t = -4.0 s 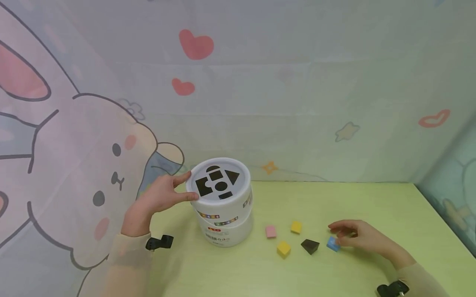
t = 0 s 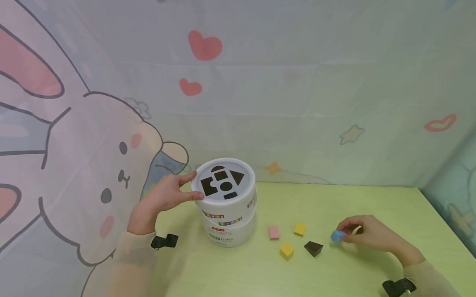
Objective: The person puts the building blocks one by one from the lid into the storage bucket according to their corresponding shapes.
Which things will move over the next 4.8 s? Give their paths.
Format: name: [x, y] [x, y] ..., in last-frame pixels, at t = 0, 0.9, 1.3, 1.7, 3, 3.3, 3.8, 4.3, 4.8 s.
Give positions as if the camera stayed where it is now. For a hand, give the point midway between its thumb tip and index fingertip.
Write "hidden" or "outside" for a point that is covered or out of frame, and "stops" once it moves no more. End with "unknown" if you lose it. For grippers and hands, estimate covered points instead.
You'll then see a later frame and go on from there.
blue block: [338, 236] [307, 218] [285, 207] [259, 200] [232, 190] [231, 192] hidden hidden hidden
right hand: [331, 229] [305, 213] [284, 204] [259, 196] [234, 186] [233, 189] [233, 189] [234, 188] [236, 184]

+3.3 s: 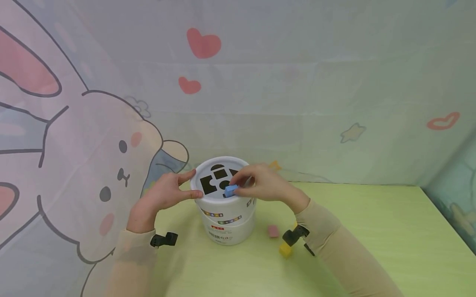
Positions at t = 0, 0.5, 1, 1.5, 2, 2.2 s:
right hand: [232, 188] [233, 188] [233, 187] [235, 183] [250, 181] [258, 185]

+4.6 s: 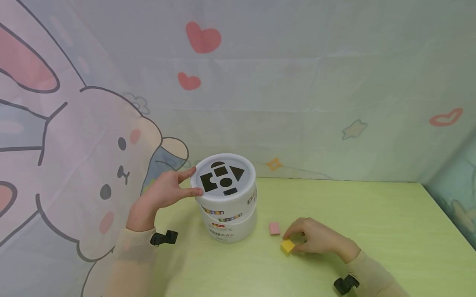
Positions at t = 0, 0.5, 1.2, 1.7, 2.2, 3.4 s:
yellow cube block: [287, 246] [288, 246] [287, 246] [289, 236] [290, 218] [265, 181]
right hand: [283, 239] [283, 240] [283, 238] [285, 229] [285, 213] [264, 179]

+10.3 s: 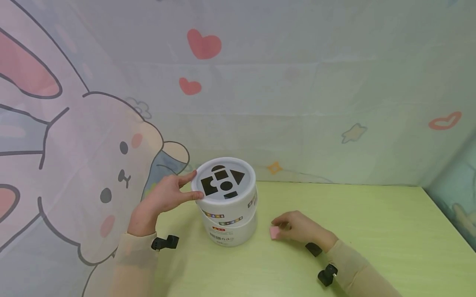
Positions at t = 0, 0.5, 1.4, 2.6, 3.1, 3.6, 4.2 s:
pink block: [275, 232] [275, 234] [276, 235] [283, 202] [270, 184] [253, 173] [238, 166]
right hand: [270, 224] [270, 228] [270, 231] [277, 200] [265, 183] [248, 171] [233, 166]

